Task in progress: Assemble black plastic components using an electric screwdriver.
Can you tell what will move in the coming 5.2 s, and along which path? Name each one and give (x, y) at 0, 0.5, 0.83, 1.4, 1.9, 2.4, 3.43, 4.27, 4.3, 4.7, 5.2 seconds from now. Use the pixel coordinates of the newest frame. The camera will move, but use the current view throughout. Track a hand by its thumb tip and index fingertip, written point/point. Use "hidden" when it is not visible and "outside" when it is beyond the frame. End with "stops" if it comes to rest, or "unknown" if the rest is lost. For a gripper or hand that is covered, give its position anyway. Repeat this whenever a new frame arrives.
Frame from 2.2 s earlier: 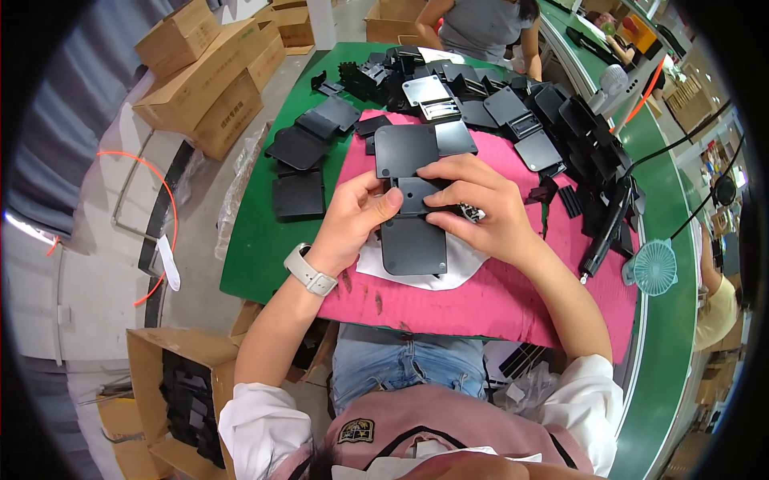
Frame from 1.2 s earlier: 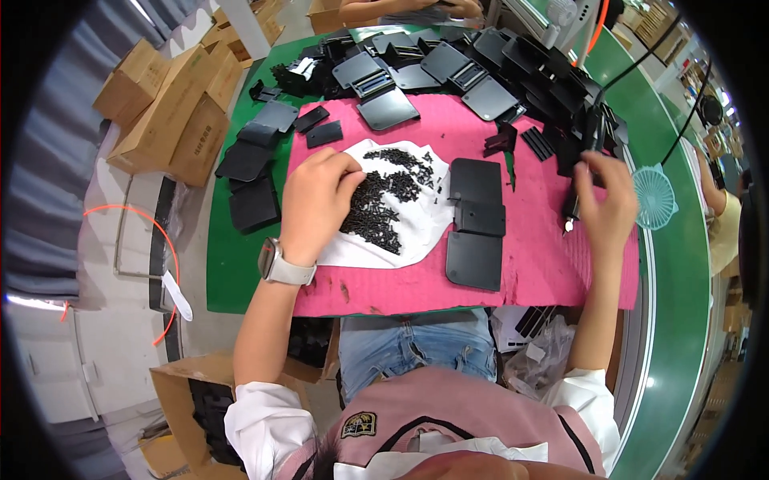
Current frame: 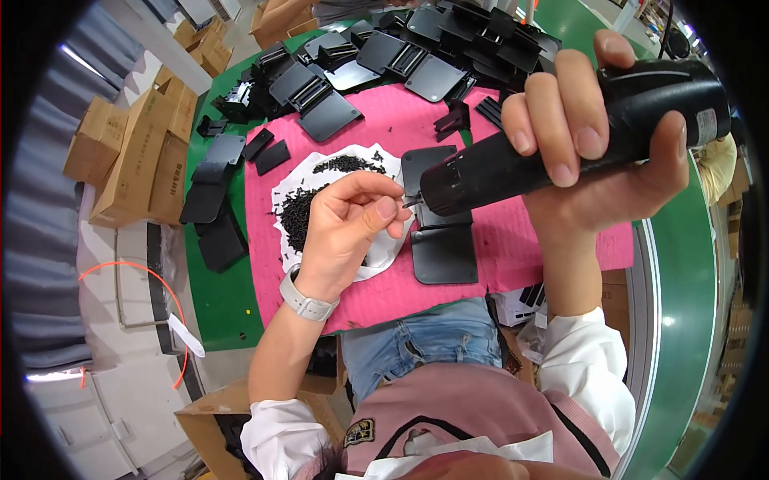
black electric screwdriver: (577, 134) (551, 138) (556, 129) (575, 115) (556, 113) (584, 141) (561, 130) (512, 108) (512, 108) (497, 141) (529, 132)
black plastic folding stand: (440, 218) (440, 218) (440, 218) (443, 212) (443, 212) (443, 215) (440, 216) (440, 226) (440, 226) (445, 259) (440, 208)
left hand: (388, 205)/(398, 190) (401, 215)/(398, 196) (389, 193)/(396, 180) (412, 222)/(423, 214) (415, 222)/(428, 216) (412, 211)/(422, 200) (414, 214)/(401, 194) (424, 218)/(408, 208) (423, 219)/(408, 209) (423, 213)/(408, 203) (424, 208)/(406, 177)
right hand: (697, 157)/(606, 23) (657, 127)/(562, 47) (633, 91)/(553, 45) (544, 131)/(506, 101) (496, 149)/(490, 122) (661, 136)/(588, 78) (599, 123)/(518, 80) (434, 172)/(433, 130) (432, 175)/(431, 133) (414, 212)/(414, 157) (528, 133)/(541, 109)

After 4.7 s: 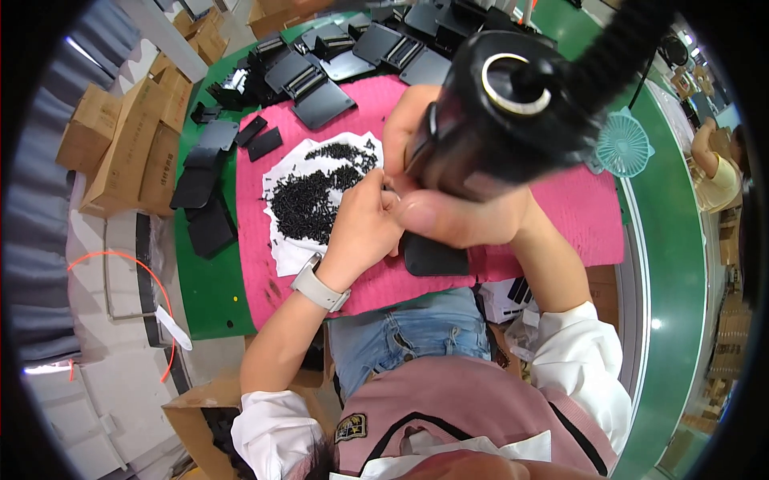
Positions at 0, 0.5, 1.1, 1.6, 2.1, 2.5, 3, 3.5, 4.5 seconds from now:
black electric screwdriver: (487, 126) (520, 129) (556, 126) stops
black plastic folding stand: (434, 250) (432, 194) (307, 234) (163, 351) hidden hidden hidden hidden hidden
black plastic folding stand: hidden hidden hidden (337, 2) (376, 59) (372, 43) (347, 143) (359, 161) (419, 195)
small black plastic hinge cover: (484, 117) (484, 117) (484, 117) (484, 117) hidden hidden hidden (470, 87) (439, 189)
left hand: (413, 204)/(398, 195) (414, 198)/(398, 167) (322, 228)/(289, 184) (140, 362)/(136, 346) (170, 419)/(173, 415) (188, 201)/(186, 190) (321, 150)/(331, 126) (347, 161)/(362, 147) (315, 195)/(305, 182)
right hand: (405, 194)/(407, 142) (520, 129)/(533, 107) (351, 271)/(361, 220) (325, 216)/(309, 195) (381, 82)/(394, 32) (380, 66)/(394, 52) (454, 119)/(460, 96) (475, 113)/(472, 83) (461, 208)/(463, 184)

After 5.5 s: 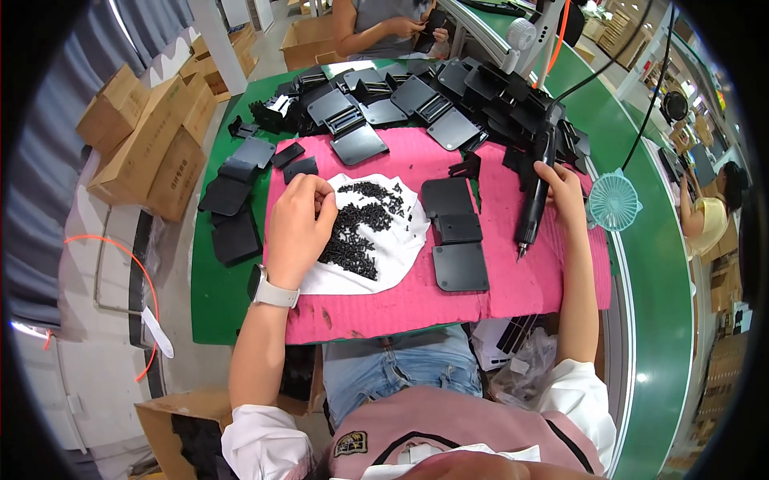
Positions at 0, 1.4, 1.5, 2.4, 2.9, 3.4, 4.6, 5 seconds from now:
black electric screwdriver: (536, 186) (578, 237) (574, 245) (544, 155) (508, 139) (576, 162) (572, 190) (575, 192)
black plastic folding stand: (455, 233) (455, 233) (455, 233) (453, 236) (455, 239) (457, 250) stops
small black plastic hinge cover: (458, 228) hidden hidden (458, 231) (458, 231) (456, 252) stops
left hand: (331, 196)/(325, 195) (436, 209)/(442, 222) (435, 212)/(442, 224) (437, 238)/(433, 243) (438, 239)/(431, 244) (421, 223)/(416, 225) (441, 228)/(441, 221) (461, 250)/(453, 225)
right hand: (539, 165)/(538, 170) (621, 299)/(607, 212) (608, 312)/(597, 226) (503, 153)/(490, 130) (460, 158)/(457, 140) (549, 170)/(522, 137) (634, 179)/(604, 142) (611, 198)/(562, 159)

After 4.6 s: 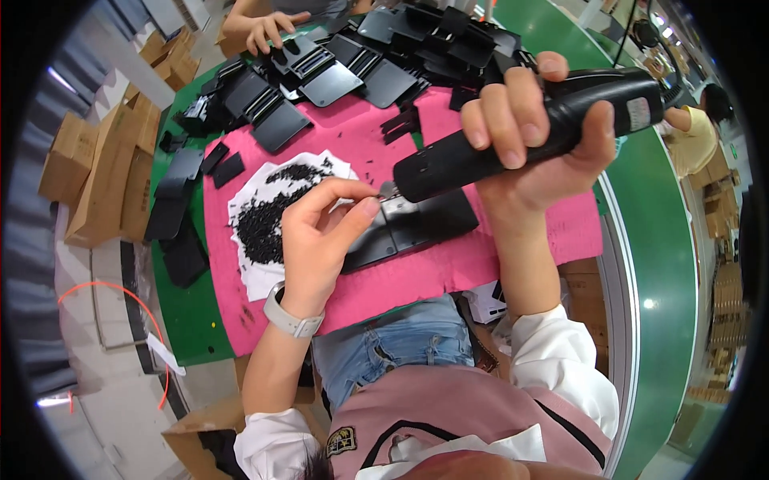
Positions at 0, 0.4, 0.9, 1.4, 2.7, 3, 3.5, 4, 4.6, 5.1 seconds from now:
black electric screwdriver: (529, 130) (523, 134) (517, 156) (485, 205) (506, 130) (524, 124) stops
black plastic folding stand: (402, 223) (401, 221) (403, 222) (404, 224) (194, 464) hidden hidden hidden hidden hidden
black plastic folding stand: hidden hidden hidden hidden hidden (451, 32) (314, 71) (292, 175) (304, 195) (310, 200)
left hand: (374, 203)/(374, 194) (404, 223)/(390, 195) (399, 224)/(388, 199) (399, 225)/(388, 200) (196, 472)/(192, 476) (184, 448)/(183, 444) (213, 249)/(214, 207) (268, 173)/(281, 172) (280, 185)/(300, 182) (283, 189)/(310, 191)
right hand: (615, 107)/(563, 58) (585, 137)/(497, 89) (465, 266)/(433, 164) (384, 319)/(373, 220) (487, 82)/(496, 57) (468, 25)/(462, 7) (386, 91)/(368, 64) (437, 112)/(455, 94) (461, 97)/(470, 96) (457, 113)/(462, 100)

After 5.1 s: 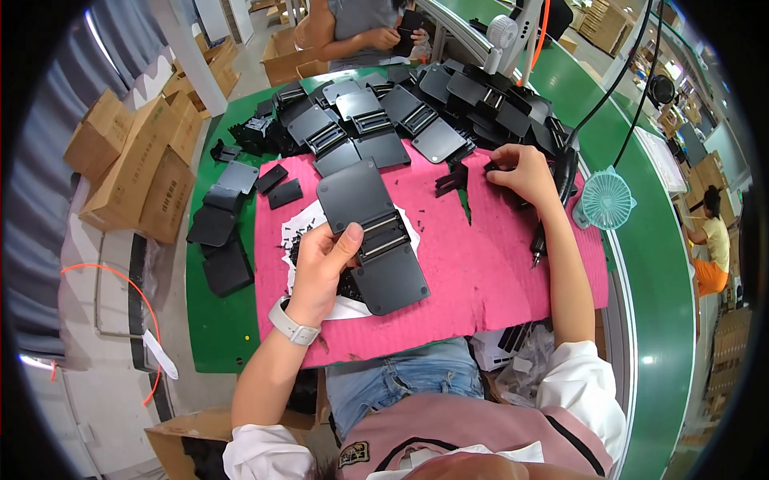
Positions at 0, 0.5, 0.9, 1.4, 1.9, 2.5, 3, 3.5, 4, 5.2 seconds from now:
black electric screwdriver: (560, 192) (560, 192) (560, 192) (560, 192) (544, 192) (576, 196) (560, 212) (563, 231) (572, 195) (566, 198)
black plastic folding stand: (373, 236) (392, 253) (406, 254) (444, 266) stops
small black plastic hinge cover: (494, 172) (405, 249) (413, 251) (450, 262) stops
left hand: (353, 222)/(371, 228) (387, 248)/(394, 243) (367, 230)/(366, 227) (336, 240)/(330, 235) (334, 225)/(329, 225) (428, 238)/(433, 238) (423, 247)/(431, 243) (435, 261)/(441, 244) (430, 261)/(410, 232) (432, 260)/(416, 233)
right hand: (495, 173)/(500, 162) (411, 279)/(408, 254) (427, 272)/(424, 249) (494, 242)/(498, 224) (539, 181)/(545, 175) (631, 195)/(576, 117) (633, 225)/(594, 171) (627, 258)/(598, 200) (588, 202)/(545, 164) (535, 226)/(519, 195)

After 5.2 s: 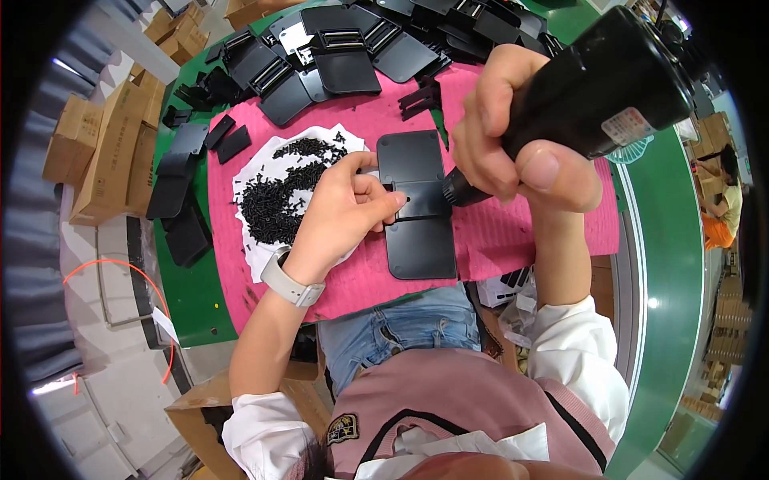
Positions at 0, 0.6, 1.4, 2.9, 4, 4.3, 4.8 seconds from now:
black electric screwdriver: (571, 108) (566, 117) (533, 157) (455, 89) (530, 113) (547, 95) (547, 95)
black plastic folding stand: (416, 204) (416, 204) (412, 207) (421, 210) (147, 318) (203, 435) hidden
black plastic folding stand: (384, 38) (384, 38) (384, 38) (384, 38) (384, 38) (384, 38) (355, 27)
left hand: (402, 197)/(385, 166) (402, 197)/(387, 166) (374, 179)/(381, 166) (401, 206)/(388, 192) (135, 344)/(131, 327) (191, 453)/(190, 444) (142, 326)/(141, 314)
right hand: (520, 153)/(495, 106) (486, 174)/(483, 125) (669, 195)/(611, 92) (394, 177)/(402, 123) (524, 109)/(542, 76) (420, 85)/(413, 35) (370, 57)/(346, 25)

